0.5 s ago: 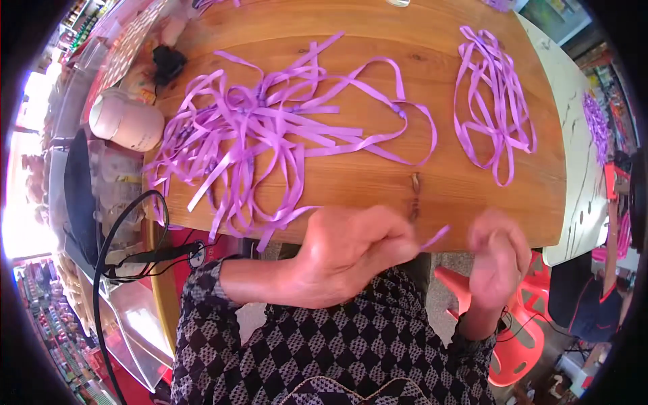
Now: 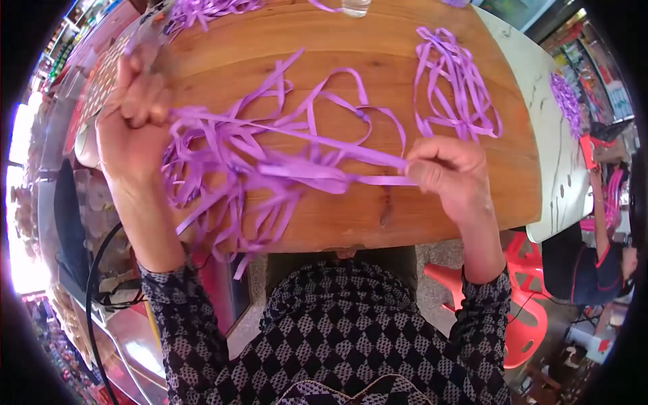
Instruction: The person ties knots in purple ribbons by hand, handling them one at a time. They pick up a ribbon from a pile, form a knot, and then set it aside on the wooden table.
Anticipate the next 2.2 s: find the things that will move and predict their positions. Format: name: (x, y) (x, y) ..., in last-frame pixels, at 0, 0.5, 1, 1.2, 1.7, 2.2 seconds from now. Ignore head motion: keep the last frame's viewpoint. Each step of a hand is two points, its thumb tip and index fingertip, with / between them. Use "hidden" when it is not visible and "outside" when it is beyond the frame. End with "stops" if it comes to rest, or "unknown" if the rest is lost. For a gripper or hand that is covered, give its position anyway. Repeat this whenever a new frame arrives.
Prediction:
single purple ribbon: (401, 164) (412, 119) (409, 136) (370, 138) (398, 202) (384, 205)
tangled pile of purple ribbons: (229, 164) (236, 162) (252, 84) stops
left hand: (122, 62)/(130, 64) (288, 178)/(281, 115) (293, 37)/(281, 8) (404, 139)/(403, 122) (369, 197)/(365, 202) (372, 200)/(380, 194)
right hand: (412, 168)/(410, 165) (421, 123)/(412, 116) (413, 145)/(403, 126) (380, 172)/(381, 147) (431, 203)/(431, 194) (400, 219)/(403, 209)

